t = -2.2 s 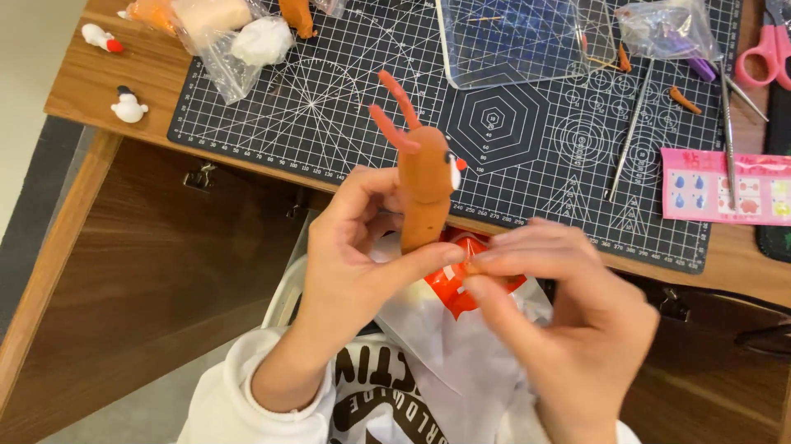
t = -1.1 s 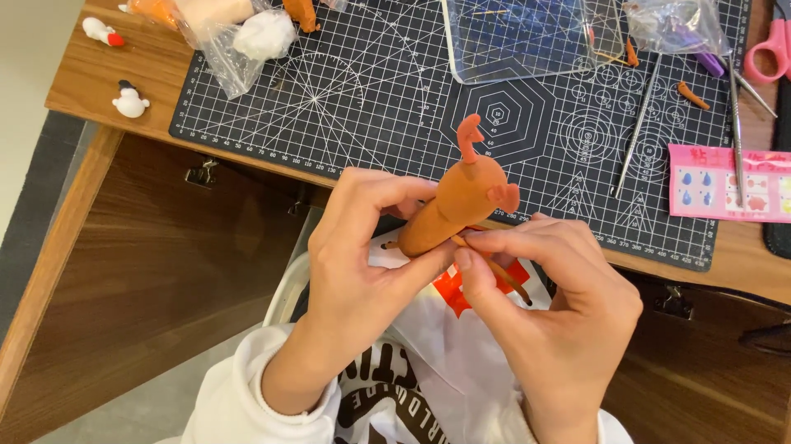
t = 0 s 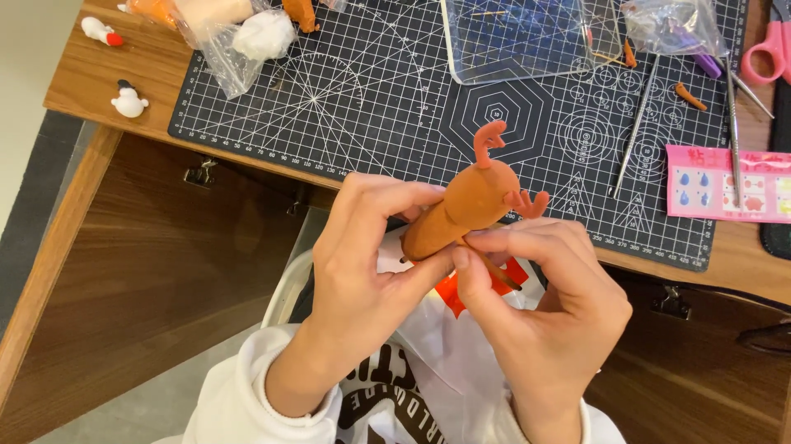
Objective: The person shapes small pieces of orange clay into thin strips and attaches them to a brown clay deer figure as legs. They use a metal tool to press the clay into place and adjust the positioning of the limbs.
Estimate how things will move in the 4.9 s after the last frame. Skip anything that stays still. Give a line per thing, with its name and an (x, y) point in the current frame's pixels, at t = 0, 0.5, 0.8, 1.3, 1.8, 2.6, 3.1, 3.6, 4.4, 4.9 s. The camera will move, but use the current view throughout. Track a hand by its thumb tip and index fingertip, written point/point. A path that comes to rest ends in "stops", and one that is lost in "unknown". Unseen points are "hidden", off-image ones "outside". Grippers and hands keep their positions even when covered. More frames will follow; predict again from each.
brown clay deer body: (431, 233) (423, 220) (432, 217) (450, 223) (465, 233) (478, 233) (482, 251) (479, 243) (474, 236) (477, 236)
clay deer head with antlers: (482, 195) (439, 157) (444, 153) (469, 163) (494, 171) (514, 178) (522, 196) (520, 190) stops
thin clay limb with dark tip: (491, 265) (444, 253) (450, 262) (423, 262) (424, 276) (441, 275) (429, 280) (424, 265) (419, 268) (417, 267)
left hand: (460, 236)/(440, 198) (459, 244)/(423, 176) (461, 249)/(433, 173) (459, 258)/(448, 177) (461, 265)/(434, 207) (476, 268)/(446, 225) (471, 271)/(458, 218) (468, 258)/(469, 209) (476, 249)/(490, 203) (480, 245)/(494, 205)
right hand: (464, 242)/(478, 247) (447, 282)/(497, 227) (443, 274)/(485, 253) (482, 320)/(505, 273) (502, 246)/(509, 228) (508, 237)/(516, 227) (541, 226)/(508, 189) (538, 217)/(498, 174) (534, 218)/(502, 173) (534, 213)/(509, 173)

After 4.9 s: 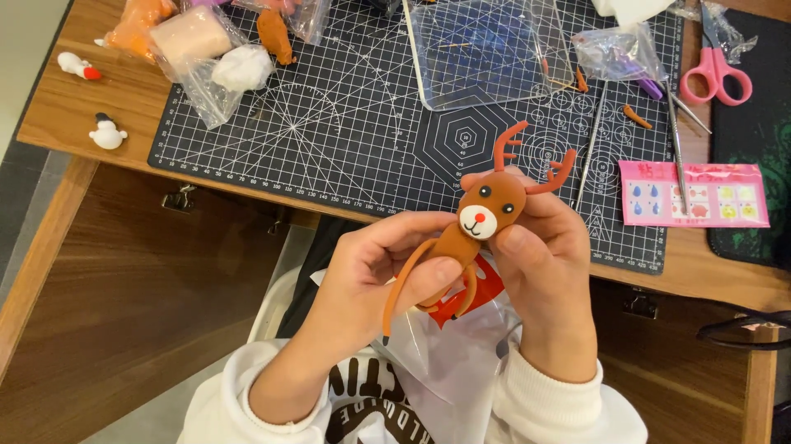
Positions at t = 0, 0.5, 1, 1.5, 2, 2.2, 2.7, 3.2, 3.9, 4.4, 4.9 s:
brown clay deer body: (451, 254) (479, 251) (496, 221) (477, 200) (485, 208) (478, 209) (468, 212) (455, 211) (459, 215) (469, 234) (467, 229)
clay deer head with antlers: (491, 205) (555, 161) (553, 166) (514, 161) (513, 148) stops
thin clay limb with dark tip: (397, 286) (420, 277) (437, 238) (417, 213) (429, 217) (422, 225) (411, 236) (398, 235) (402, 241) (412, 263) (408, 259)
thin wooden toothpick: (561, 85) hidden hidden hidden hidden (556, 95) (572, 97) (580, 104) (577, 104) hidden hidden
small tapered orange clay scrap: (581, 81) (581, 81) (581, 81) (581, 81) (581, 81) (581, 87) (580, 100) (588, 105) (585, 104) hidden hidden
left hand: (454, 263)/(466, 224) (487, 258)/(499, 218) (503, 219)/(520, 186) (477, 188)/(497, 160) (488, 197)/(503, 158) (480, 202)/(500, 176) (471, 220)/(483, 178) (455, 218)/(468, 177) (459, 223)/(472, 184) (474, 254)/(482, 198) (468, 251)/(478, 197)
right hand: (502, 230)/(479, 193) (582, 178)/(521, 150) (561, 187)/(569, 128) (534, 174)/(514, 149) (592, 115)/(586, 95) (577, 90)/(577, 84) (589, 100)/(599, 109) (594, 110)/(595, 109) (586, 105)/(599, 101) (577, 118)/(589, 118) (568, 147)/(582, 152)

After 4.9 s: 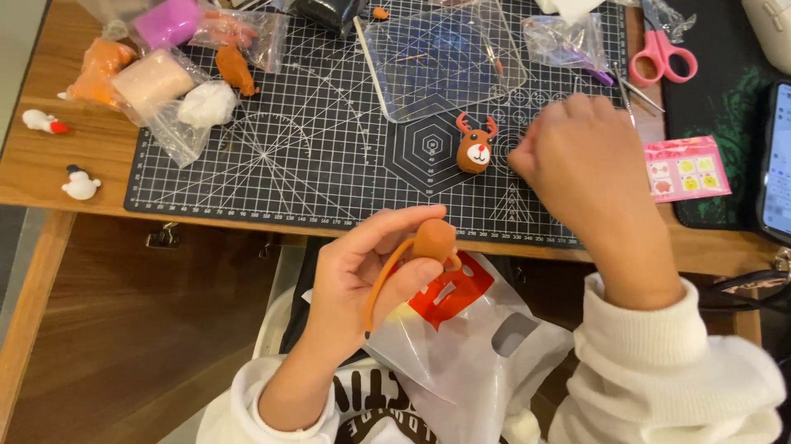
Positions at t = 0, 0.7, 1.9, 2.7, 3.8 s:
brown clay deer body: (433, 244) (474, 299) stops
thin clay limb with dark tip: (379, 280) (414, 322) (406, 328) stops
thin wooden toothpick: hidden (544, 284) (504, 285) (512, 277) (501, 281)
left hand: (436, 265)/(440, 212) (482, 328)/(493, 269) (473, 331)/(484, 268) stops
right hand: (529, 145)/(543, 148) (557, 267)/(558, 263) (527, 273)/(520, 269) (536, 271)/(533, 262) (520, 269)/(512, 268)

